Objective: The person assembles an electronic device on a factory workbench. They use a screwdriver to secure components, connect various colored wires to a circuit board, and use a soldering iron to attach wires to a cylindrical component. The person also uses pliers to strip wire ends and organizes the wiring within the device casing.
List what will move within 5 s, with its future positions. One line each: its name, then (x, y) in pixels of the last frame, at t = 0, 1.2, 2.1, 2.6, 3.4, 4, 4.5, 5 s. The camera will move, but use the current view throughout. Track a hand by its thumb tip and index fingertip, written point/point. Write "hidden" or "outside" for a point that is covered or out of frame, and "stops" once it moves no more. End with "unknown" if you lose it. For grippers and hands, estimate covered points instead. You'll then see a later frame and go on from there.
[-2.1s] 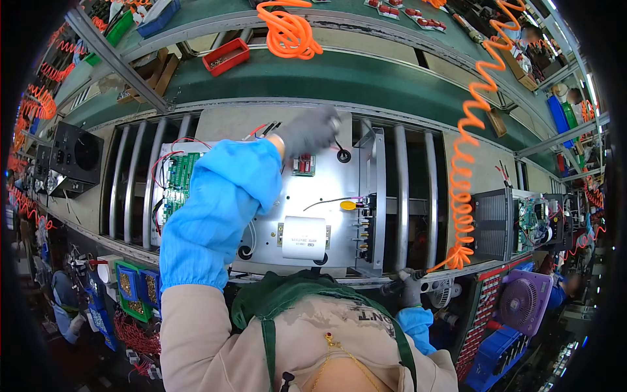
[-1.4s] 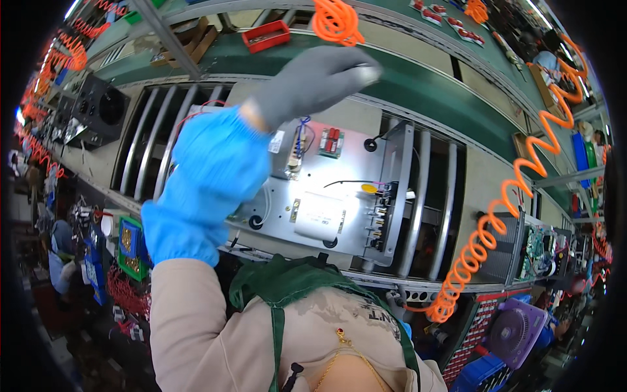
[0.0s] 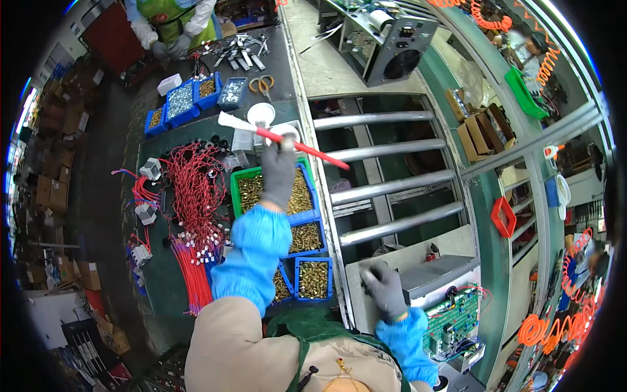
red-handled brush: (284, 142) (321, 116) (393, 114) (532, 355) (472, 386) (473, 385) outside (518, 376)
left hand: (291, 139)/(297, 141) (275, 172)/(277, 162) (276, 178)/(281, 171) (401, 246)/(407, 237) (422, 284)/(427, 272) (418, 281)/(421, 271) (412, 286)/(422, 276) (249, 261)/(246, 254)
right hand: (364, 273)/(361, 268) (311, 103)/(313, 120) (414, 101)/(402, 112) (544, 368)/(538, 360) (469, 382)/(468, 379) (469, 382)/(468, 379) outside outside/(529, 383)

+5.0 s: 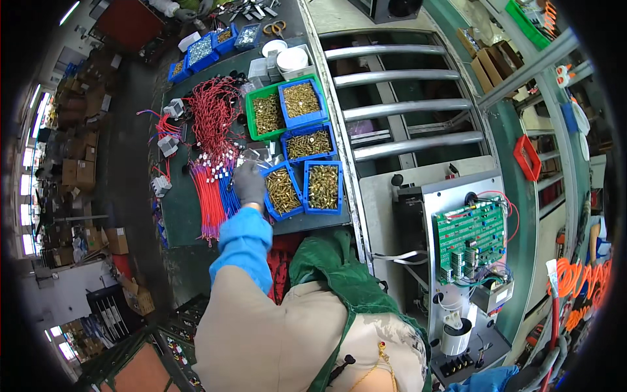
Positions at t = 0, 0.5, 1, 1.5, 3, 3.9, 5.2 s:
red-handled brush: (555, 318) (551, 320) (523, 382) outside (494, 381) (514, 172) (378, 54)
small white rectangular plate: hidden (244, 163) (414, 198) (492, 322) (468, 313) hidden hidden
left hand: (261, 173)/(259, 168) (249, 174)/(236, 163) (403, 211)/(418, 193) (487, 311)/(495, 311) (467, 302)/(472, 302) (252, 194)/(253, 195) (186, 146)/(181, 136)
right hand: (564, 344)/(568, 332) (564, 340)/(567, 327) outside outside outside (534, 202)/(532, 178) (385, 45)/(391, 52)

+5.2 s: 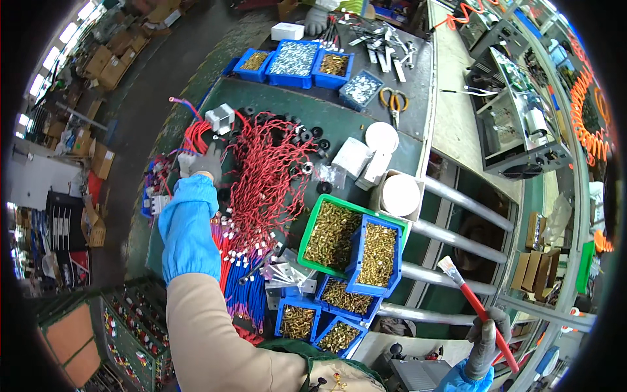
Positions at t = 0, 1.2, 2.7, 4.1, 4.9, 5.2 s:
red-handled brush: (480, 311) (455, 316) (456, 254) (429, 372) (434, 373) outside
black rectifier module with wires and breaker: (191, 160) (170, 190) (312, 280) (320, 295) (315, 302) (314, 302)
left hand: (215, 168)/(216, 148) (187, 193)/(183, 178) (307, 286)/(317, 254) (314, 291)/(326, 277) (312, 301)/(322, 287) (313, 301)/(323, 288)
right hand: (492, 322)/(489, 314) (455, 306)/(453, 298) (479, 250)/(464, 248) (440, 333)/(423, 325) (419, 335)/(415, 326) (409, 360)/(405, 348)

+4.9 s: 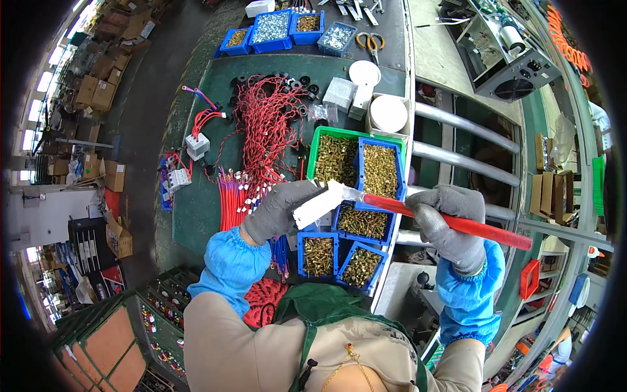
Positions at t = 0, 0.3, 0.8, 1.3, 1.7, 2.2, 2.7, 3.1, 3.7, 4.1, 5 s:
red-handled brush: (431, 218) (413, 238) (463, 152) (427, 123) (425, 129) (425, 129) (425, 129) (425, 129) (425, 129) hidden hidden
black rectifier module with wires and breaker: (317, 206) (315, 204) (308, 203) (299, 201) (280, 191) (275, 198) (278, 237) (272, 229) (278, 209) (332, 280) outside
left hand: (320, 216)/(327, 201) (321, 216)/(327, 200) (314, 222)/(318, 189) (309, 216)/(308, 193) (289, 210)/(271, 197) (265, 222)/(272, 211) (260, 236)/(248, 226) (269, 244)/(268, 233) (262, 212)/(269, 197) (309, 289)/(317, 246) outside
right hand: (420, 212)/(415, 206) (415, 238)/(408, 227) (449, 155)/(448, 144) (412, 145)/(411, 140) (339, 258)/(331, 249) (319, 248)/(324, 244) (330, 252)/(328, 244) (325, 245)/(325, 241) (400, 317)/(388, 312) outside/(415, 388) outside

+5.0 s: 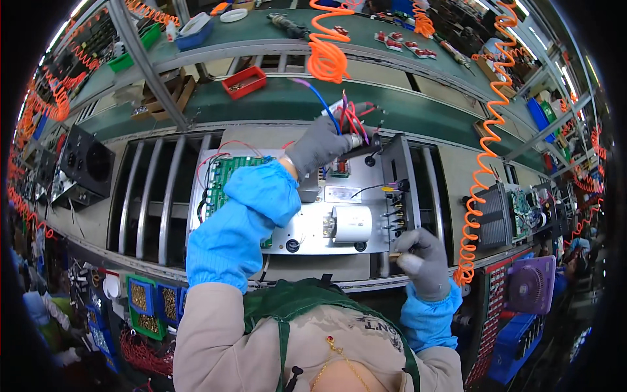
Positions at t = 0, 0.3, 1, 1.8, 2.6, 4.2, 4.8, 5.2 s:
pneumatic screwdriver: hidden hidden hidden hidden hidden (415, 291) (419, 290) (474, 272)
black rectifier module with wires and breaker: (355, 145) (355, 166) (355, 156) (350, 160) (353, 152) (344, 154) (348, 155) (353, 151)
left hand: (359, 142)/(364, 116) (362, 163)/(367, 142) (353, 150)/(353, 136) (362, 148)/(358, 124) (362, 141)/(360, 124) (345, 132)/(341, 123) (344, 135)/(342, 120) (347, 136)/(345, 117)
right hand: (401, 258)/(399, 248) (405, 169)/(403, 163) (373, 161)/(370, 152) (385, 163)/(378, 142) (356, 166)/(345, 158) (398, 297)/(404, 294) (404, 290)/(413, 286) (481, 267)/(477, 257)

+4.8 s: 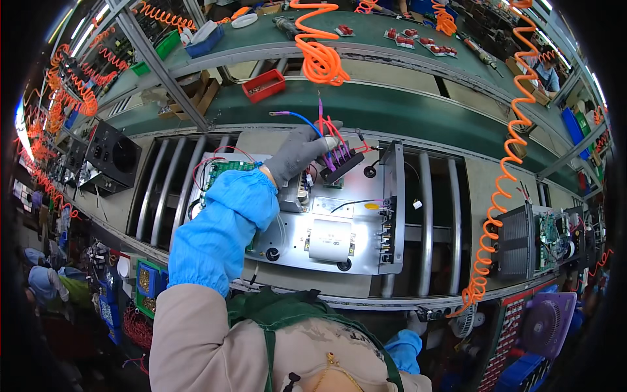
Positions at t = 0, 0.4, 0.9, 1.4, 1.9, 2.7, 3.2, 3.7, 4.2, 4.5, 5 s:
pneumatic screwdriver: (427, 315) (479, 309) (494, 265) (462, 154) (437, 137) (395, 146) (379, 147) (369, 149) (378, 145) (360, 137) (374, 150)
black rectifier module with wires and breaker: (341, 165) (345, 161) (338, 159) (343, 192) (342, 192) (350, 203) (341, 203) stops
left hand: (334, 143)/(337, 126) (336, 144)/(341, 123) (333, 141)/(347, 114) (337, 191)/(346, 172) (335, 192)/(347, 173) (340, 203)/(342, 192) (333, 200)/(334, 187) (328, 199)/(327, 189) (331, 202)/(330, 189) stops
right hand: (411, 313)/(422, 310) (488, 305)/(487, 293) (509, 278)/(518, 248) (453, 143)/(451, 103) (392, 140)/(403, 109) (351, 167)/(360, 136) (339, 170)/(348, 141) (333, 176)/(342, 139) (338, 170)/(347, 136) (333, 171)/(336, 136) (339, 187)/(337, 150)

